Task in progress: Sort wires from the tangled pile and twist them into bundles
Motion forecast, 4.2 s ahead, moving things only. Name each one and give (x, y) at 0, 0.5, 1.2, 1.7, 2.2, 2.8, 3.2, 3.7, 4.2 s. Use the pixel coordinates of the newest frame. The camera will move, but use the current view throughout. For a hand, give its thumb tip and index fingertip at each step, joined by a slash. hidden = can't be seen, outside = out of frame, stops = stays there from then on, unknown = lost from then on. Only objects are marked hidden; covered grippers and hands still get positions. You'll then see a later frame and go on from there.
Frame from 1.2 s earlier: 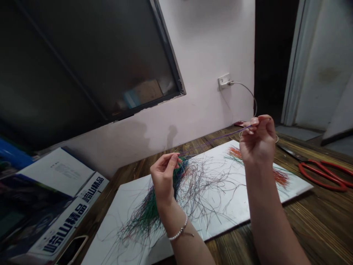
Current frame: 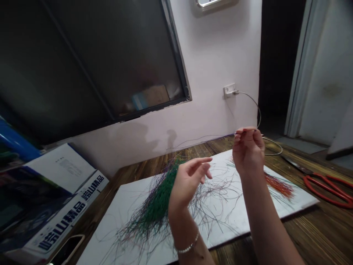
small bunch of thin purple wires: (212, 137) (174, 154) (160, 153) (189, 142) (190, 144) (193, 145) (195, 145) (196, 147) (202, 142)
left hand: (208, 163)/(211, 161) (181, 151)/(181, 149) (176, 155)/(174, 151) (197, 161)/(197, 162) (197, 159)/(198, 159) (199, 160)/(200, 163) (199, 158)/(199, 161) (204, 164)/(201, 177) (204, 159)/(208, 168)
right hand: (246, 131)/(245, 132) (205, 144)/(203, 147) (191, 164)/(191, 162) (190, 158)/(190, 157) (192, 154)/(193, 155) (194, 154)/(197, 155) (194, 153)/(192, 153) (196, 158)/(193, 161) (198, 151)/(198, 156)

